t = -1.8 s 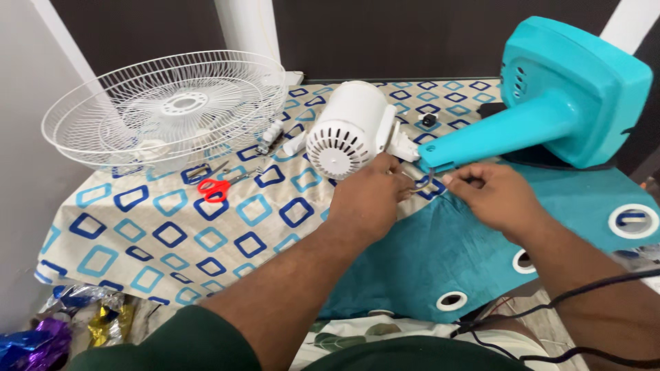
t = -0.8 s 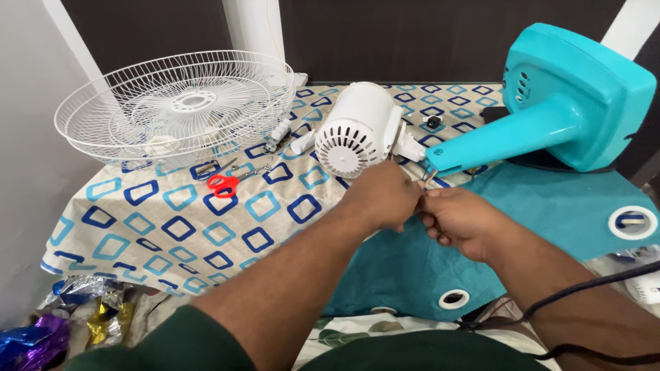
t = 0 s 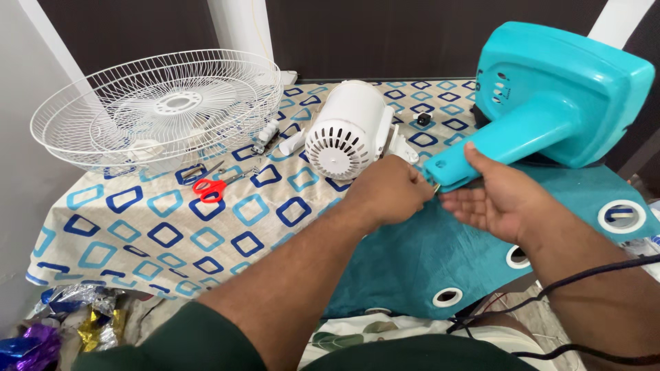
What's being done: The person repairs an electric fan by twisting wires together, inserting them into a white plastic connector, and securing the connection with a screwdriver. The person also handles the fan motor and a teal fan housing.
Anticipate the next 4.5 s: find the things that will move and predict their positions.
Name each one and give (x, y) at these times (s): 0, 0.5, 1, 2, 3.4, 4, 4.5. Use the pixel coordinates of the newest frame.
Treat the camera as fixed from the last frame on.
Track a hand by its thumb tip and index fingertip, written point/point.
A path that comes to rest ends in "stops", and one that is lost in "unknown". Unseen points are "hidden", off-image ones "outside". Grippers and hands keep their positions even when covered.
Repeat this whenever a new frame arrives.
teal fan base housing: (543, 113) (521, 96) (536, 95) (534, 100) (556, 91) (582, 58) (480, 46)
bundle of coloured wires: (435, 189) (437, 169) (426, 197) (433, 227) (455, 155) (382, 194) (416, 180)
left hand: (430, 194)/(419, 202) (421, 177)/(421, 185) (398, 210)/(400, 216) (455, 188)/(440, 188) (443, 164)/(441, 167) (444, 110)/(454, 126) (430, 74)/(435, 89)
right hand: (468, 148)/(448, 183) (508, 118)/(488, 134) (510, 124)/(483, 138) (477, 132)/(460, 143) (503, 96)/(482, 111) (521, 54)/(503, 83) (479, 7)/(459, 57)

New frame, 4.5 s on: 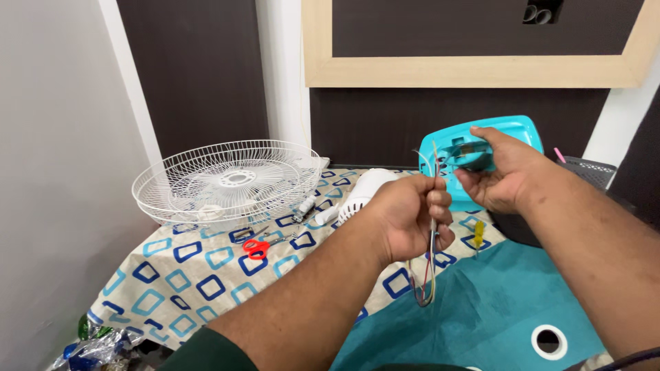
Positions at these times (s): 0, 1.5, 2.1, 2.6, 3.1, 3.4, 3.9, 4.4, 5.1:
teal fan base housing: (476, 155) (489, 171) (486, 172) (487, 172) (488, 172) (490, 172) (489, 170) (491, 170) (508, 158)
bundle of coloured wires: (430, 253) (398, 242) (398, 237) (399, 233) (401, 233) (401, 238) (403, 229) (401, 239) (417, 242)
left hand: (437, 174)/(441, 184) (439, 159)/(449, 149) (457, 153)/(461, 146) (450, 161)/(460, 147) (457, 154)/(460, 143) (469, 155)/(462, 137) (463, 149)/(463, 147) (475, 165)/(459, 162) (456, 160)/(460, 114)
right hand: (473, 129)/(462, 160) (493, 128)/(473, 158) (487, 130)/(471, 162) (489, 131)/(472, 166) (490, 130)/(470, 166) (489, 130)/(468, 159) (488, 132)/(469, 166) (483, 134)/(462, 169) (472, 140)/(458, 162)

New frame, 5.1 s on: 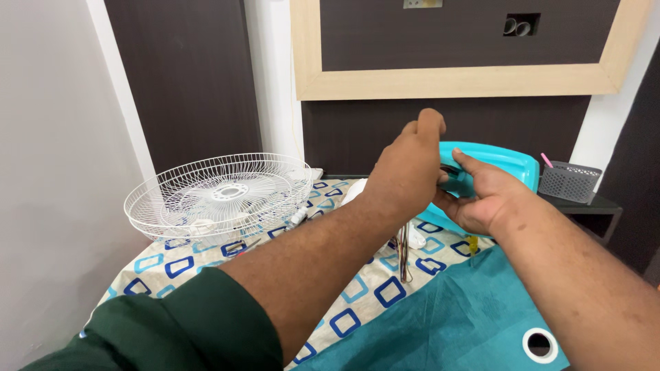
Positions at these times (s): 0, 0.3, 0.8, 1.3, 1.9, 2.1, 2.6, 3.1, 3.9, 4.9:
teal fan base housing: (490, 165) (513, 169) (537, 183) (563, 214) (586, 201) (578, 204) (605, 225) (621, 241) (610, 237) (594, 228)
bundle of coloured wires: (403, 250) (394, 256) (396, 252) (428, 252) (447, 227) (438, 208) (397, 273) (466, 247) (472, 241) (472, 231)
left hand: (438, 169)/(439, 125) (431, 186)/(445, 101) (457, 199)/(419, 113) (416, 220)/(436, 232) (442, 237)/(447, 242) (429, 214)/(429, 220) (475, 224)/(448, 173) (460, 265)/(459, 261) (461, 242)/(456, 259) (471, 232)/(470, 230)
right hand: (455, 149)/(443, 170) (452, 157)/(441, 175) (457, 156)/(455, 174) (473, 167)/(469, 177) (481, 167)/(495, 190) (477, 171)/(482, 186) (498, 193)/(497, 198) (508, 209)/(517, 223) (510, 216)/(516, 223) (500, 206)/(498, 210)

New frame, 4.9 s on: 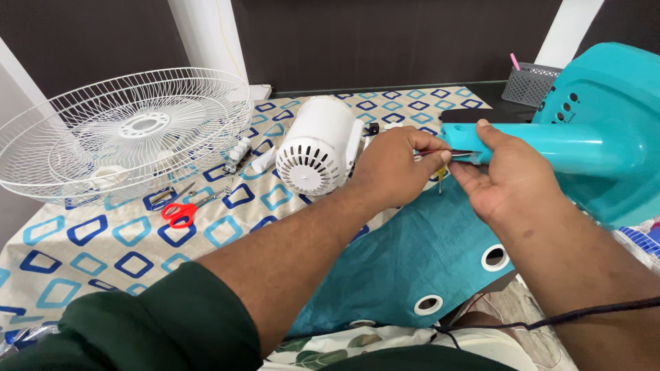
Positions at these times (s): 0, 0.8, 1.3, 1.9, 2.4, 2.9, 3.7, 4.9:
teal fan base housing: (590, 144) (586, 143) (572, 140) (571, 141) (570, 142) (572, 144) (610, 134) (587, 137)
bundle of coloured wires: (449, 157) (425, 159) (445, 160) (419, 169) (431, 171) (443, 166) (462, 161) (462, 161)
left hand: (447, 158)/(446, 155) (444, 159)/(443, 148) (432, 162)/(426, 163) (434, 183)/(410, 161) (424, 167)/(418, 178) (436, 163)/(422, 177) (419, 169)/(444, 168) (446, 185)/(450, 172)
right hand: (483, 122)/(478, 127) (483, 119)/(474, 129) (468, 128)/(461, 138) (470, 132)/(460, 142) (468, 132)/(463, 142) (473, 132)/(467, 141) (483, 149)/(484, 153) (484, 129)/(478, 135)

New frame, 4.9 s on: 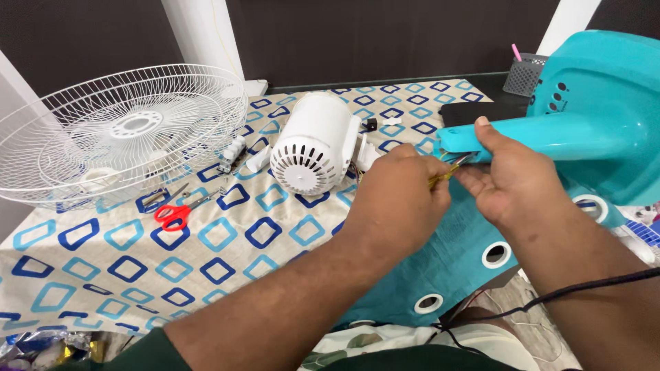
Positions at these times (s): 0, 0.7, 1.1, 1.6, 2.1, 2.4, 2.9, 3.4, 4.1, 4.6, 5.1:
teal fan base housing: (590, 130) (581, 125) (588, 126) (589, 129) (577, 128) (583, 124) (582, 125) (571, 123) (586, 130) stops
bundle of coloured wires: (461, 159) (461, 159) (461, 159) (461, 159) (461, 159) (461, 159) (461, 159) (461, 159) (461, 159) (461, 159) (439, 173)
yellow-handled screwdriver: (443, 174) (441, 169) (439, 169) (437, 169) (444, 170) (431, 173) (433, 169) (352, 147) (253, 121) (266, 178) (259, 188)
left hand: (445, 183)/(449, 170) (442, 179)/(445, 164) (436, 177)/(440, 171) (439, 178)/(443, 170) (444, 178)/(453, 163) (432, 182)/(440, 167) (436, 177)/(438, 167) (444, 177)/(448, 166) (261, 125)/(252, 112) (264, 179)/(253, 165) (453, 177)/(420, 147)
right hand: (484, 122)/(477, 129) (477, 122)/(471, 128) (477, 125)/(470, 132) (478, 127)/(474, 134) (473, 123)/(465, 131) (479, 119)/(468, 128) (478, 120)/(467, 128) (468, 122)/(464, 130) (485, 122)/(474, 130) (485, 127)/(475, 135) (484, 115)/(469, 125)

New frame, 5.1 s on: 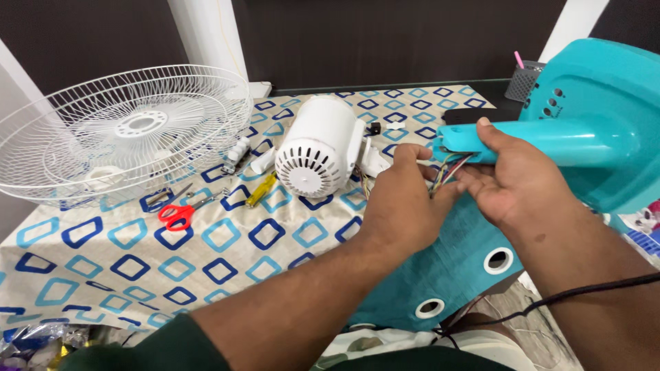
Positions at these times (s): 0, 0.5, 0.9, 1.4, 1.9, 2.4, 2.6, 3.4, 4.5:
teal fan base housing: (588, 136) (581, 135) (596, 141) (597, 144) (600, 146) (605, 145) stops
bundle of coloured wires: (443, 177) (457, 161) (444, 178) (441, 185) (440, 164) (456, 157) (458, 157) (471, 160) (466, 170)
left hand: (458, 182)/(425, 152) (452, 166)/(437, 161) (439, 194)/(434, 180) (447, 213)/(421, 166) (438, 184)/(439, 160) (434, 150)/(431, 176) (439, 150)/(432, 175) (466, 159)/(461, 158) (466, 182)/(473, 165)
right hand: (488, 122)/(473, 132) (481, 127)/(471, 136) (491, 125)/(484, 134) (484, 134)/(481, 140) (492, 129)/(491, 136) (498, 129)/(496, 135) (500, 128)/(496, 132) (502, 126)/(502, 131) (491, 134)/(493, 139)

